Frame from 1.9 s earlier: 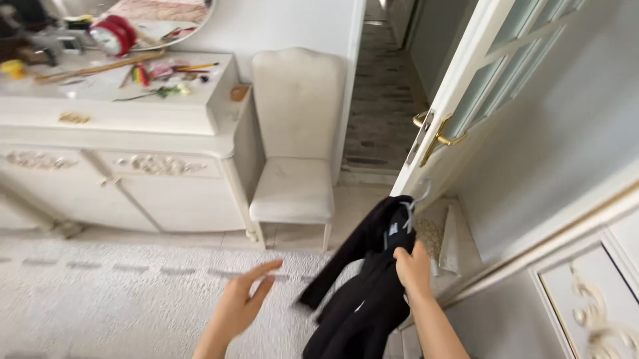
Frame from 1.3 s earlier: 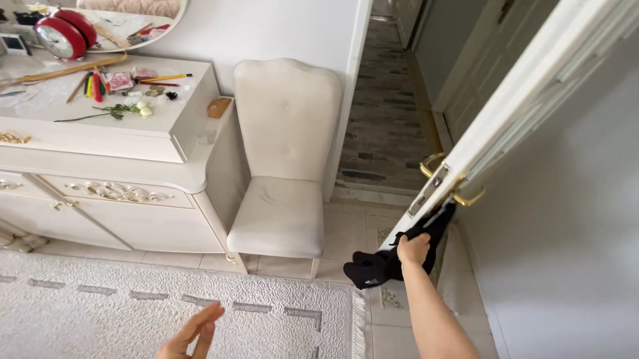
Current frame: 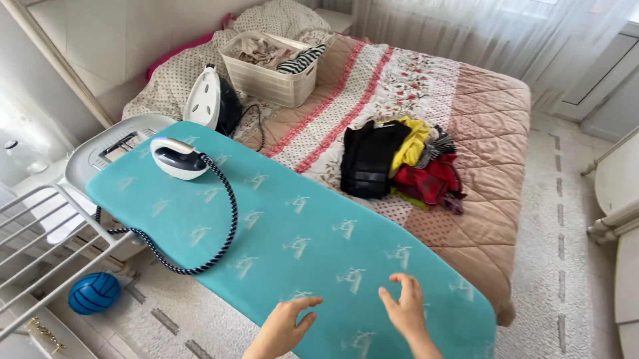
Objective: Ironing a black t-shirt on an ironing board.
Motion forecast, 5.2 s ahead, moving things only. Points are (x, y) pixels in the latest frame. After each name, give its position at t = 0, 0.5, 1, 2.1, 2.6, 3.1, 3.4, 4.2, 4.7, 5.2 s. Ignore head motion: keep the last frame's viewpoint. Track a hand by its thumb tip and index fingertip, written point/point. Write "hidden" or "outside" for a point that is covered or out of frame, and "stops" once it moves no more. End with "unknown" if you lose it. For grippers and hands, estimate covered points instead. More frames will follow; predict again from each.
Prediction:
black t-shirt with green-striped collar: (370, 159) (370, 159) (374, 166) (311, 262) (305, 274) outside (271, 281) (310, 261) (313, 259) (322, 265)
left hand: (310, 317)/(320, 304) (305, 229)/(312, 211) (315, 228)/(315, 213) (291, 224)/(299, 206) (259, 260)/(276, 219) (231, 314)/(240, 317) (206, 202)/(212, 188) (233, 214)/(213, 216) (206, 205)/(201, 208) (245, 254)/(239, 250)
right hand: (382, 291)/(392, 279) (373, 189)/(377, 188) (372, 183)/(380, 186) (344, 241)/(345, 222) (345, 268)/(366, 250) outside (371, 308)/(382, 302) (402, 274)/(413, 281) (442, 281)/(461, 287) (272, 261)/(288, 238)

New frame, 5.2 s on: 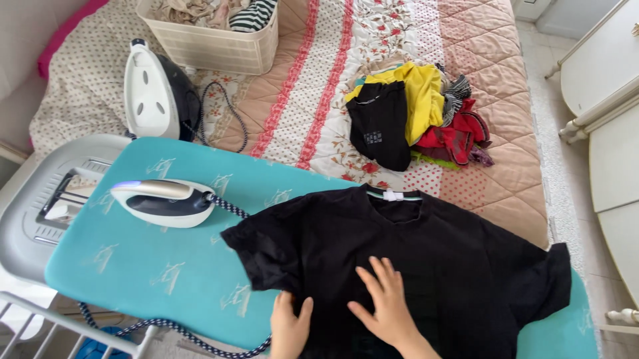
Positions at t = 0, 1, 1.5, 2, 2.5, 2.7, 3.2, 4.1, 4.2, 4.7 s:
black t-shirt with green-striped collar: (394, 279) (345, 265) (330, 262) (364, 278) (358, 261) (352, 258) (342, 248) (250, 226) (250, 226) (312, 258)
white and navy steam iron: (165, 202) (165, 202) (165, 202) (165, 202) (165, 202) (165, 202) (165, 202) (178, 187) (184, 166) (418, 238)
left hand: (308, 302)/(296, 297) (255, 327)/(215, 308) (260, 318)/(263, 297) (257, 301)/(249, 295) (269, 275)/(257, 266) (278, 240)/(270, 217) (270, 227)/(248, 209) (160, 294)/(187, 295) (172, 278)/(185, 274) (201, 190)/(194, 195)
right hand: (350, 304)/(360, 269) (289, 216)/(302, 192) (208, 247)/(214, 217) (435, 258)/(461, 241) (477, 278)/(525, 286) (485, 289)/(500, 299) (371, 252)/(380, 221) (168, 177)/(165, 161) (177, 157)/(177, 138) (417, 235)/(437, 234)

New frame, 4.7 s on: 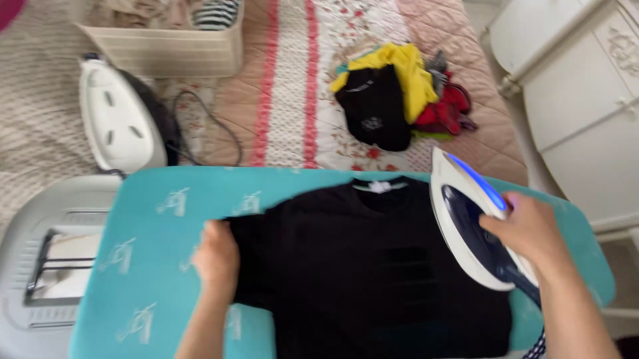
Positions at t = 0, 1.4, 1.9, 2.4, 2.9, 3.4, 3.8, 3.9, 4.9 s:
black t-shirt with green-striped collar: (379, 269) (367, 254) stops
white and navy steam iron: (477, 224) (556, 322) (482, 267) (476, 259) (481, 261) (545, 286) (489, 262) (483, 272) (504, 277)
left hand: (223, 225)/(216, 232) (522, 277)/(528, 248) (470, 316)/(451, 257) (466, 325)/(454, 257) (466, 325)/(457, 257) (479, 284)/(456, 245) (453, 234)/(442, 212) (452, 235)/(442, 214) (476, 325)/(474, 274)
right hand: (487, 223)/(502, 218) (579, 312)/(598, 324) (514, 271)/(519, 258) (495, 254)/(498, 250) (505, 255)/(511, 255) (567, 275)/(572, 281) (518, 259)/(519, 257) (512, 271)/(515, 269) (530, 274)/(536, 274)

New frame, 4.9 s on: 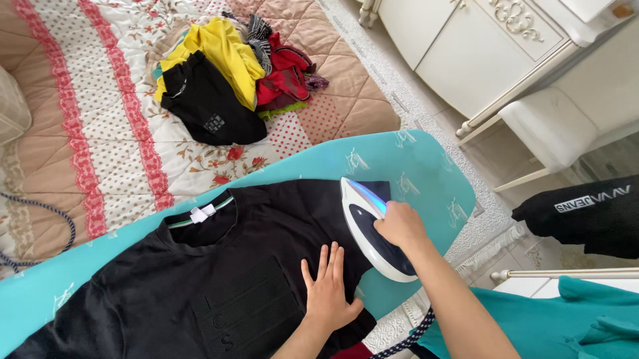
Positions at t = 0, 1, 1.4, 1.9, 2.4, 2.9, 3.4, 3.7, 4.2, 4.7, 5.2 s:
black t-shirt with green-striped collar: (225, 284) (225, 284) (225, 284) (247, 275) (237, 279) (225, 283) (226, 281) (205, 282) stops
white and navy steam iron: (377, 229) (412, 219) (336, 277) (320, 278) (304, 238) (302, 231) (281, 224) (268, 227) (279, 214) (266, 197) (235, 209)
left hand: (355, 298)/(337, 249) (344, 273)/(322, 238) (260, 263)/(255, 258) (289, 186)/(289, 177) (227, 201)/(225, 199) (183, 208)/(180, 209) (204, 217)/(204, 214) (187, 244)/(179, 231) (153, 227)/(147, 226) (203, 231)/(199, 219) (154, 258)/(138, 239)
right hand: (386, 225)/(393, 220) (414, 226)/(438, 220) (336, 274)/(351, 272) (325, 287)/(341, 284) (306, 236)/(317, 230) (303, 228)/(312, 218) (290, 223)/(293, 211) (267, 225)/(274, 211) (278, 211)/(286, 195) (268, 194)/(275, 177) (244, 205)/(240, 194)

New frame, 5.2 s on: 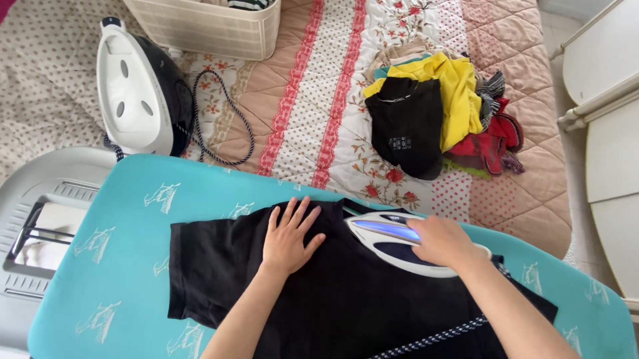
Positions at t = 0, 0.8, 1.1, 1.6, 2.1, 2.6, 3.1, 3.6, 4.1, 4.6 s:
white and navy steam iron: (404, 242) (347, 254) (371, 243) (330, 232) (315, 238) (254, 264) (239, 271) (269, 267) (274, 255) (237, 274)
left hand: (325, 237)/(319, 211) (262, 235)/(262, 212) (216, 233)/(207, 210) (188, 237)/(179, 214) (201, 293)/(162, 260) (166, 320)/(157, 326) (232, 341)/(230, 348) (182, 328)/(173, 332) (172, 313)/(161, 320) (150, 332)/(146, 338)
right hand: (418, 247)/(416, 233) (360, 262)/(361, 249) (373, 242)/(381, 232) (336, 229)/(345, 220) (332, 237)/(329, 228) (273, 262)/(267, 255) (256, 266)/(247, 259) (292, 260)/(280, 255) (292, 249)/(283, 245) (250, 270)/(247, 261)

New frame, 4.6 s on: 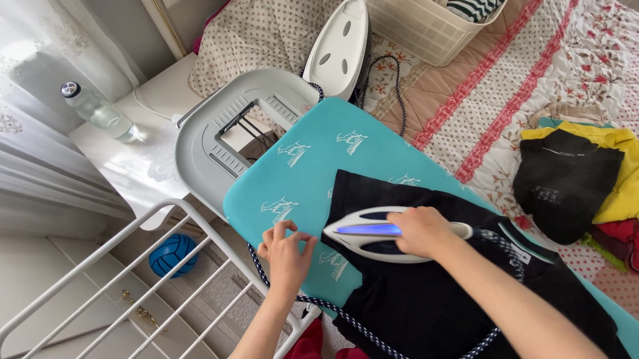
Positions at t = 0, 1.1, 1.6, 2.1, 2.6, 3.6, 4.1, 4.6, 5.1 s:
white and navy steam iron: (387, 234) (386, 250) (383, 225) (376, 245) (437, 257) (419, 336) outside (562, 322) (563, 322)
left hand: (316, 240)/(310, 243) (342, 196)/(345, 172) (334, 191)/(338, 169) (343, 203)/(340, 173) (347, 214)/(345, 182) (349, 241)/(339, 205) (395, 229)/(387, 202) (399, 222)/(387, 203) (405, 221)/(391, 191)
right hand: (403, 236)/(399, 229) (399, 236)/(397, 242) (389, 206)/(392, 215) (374, 236)/(378, 243) (450, 237)/(444, 251) (423, 353)/(427, 340) outside (575, 325)/(580, 326) (577, 323)/(580, 324)

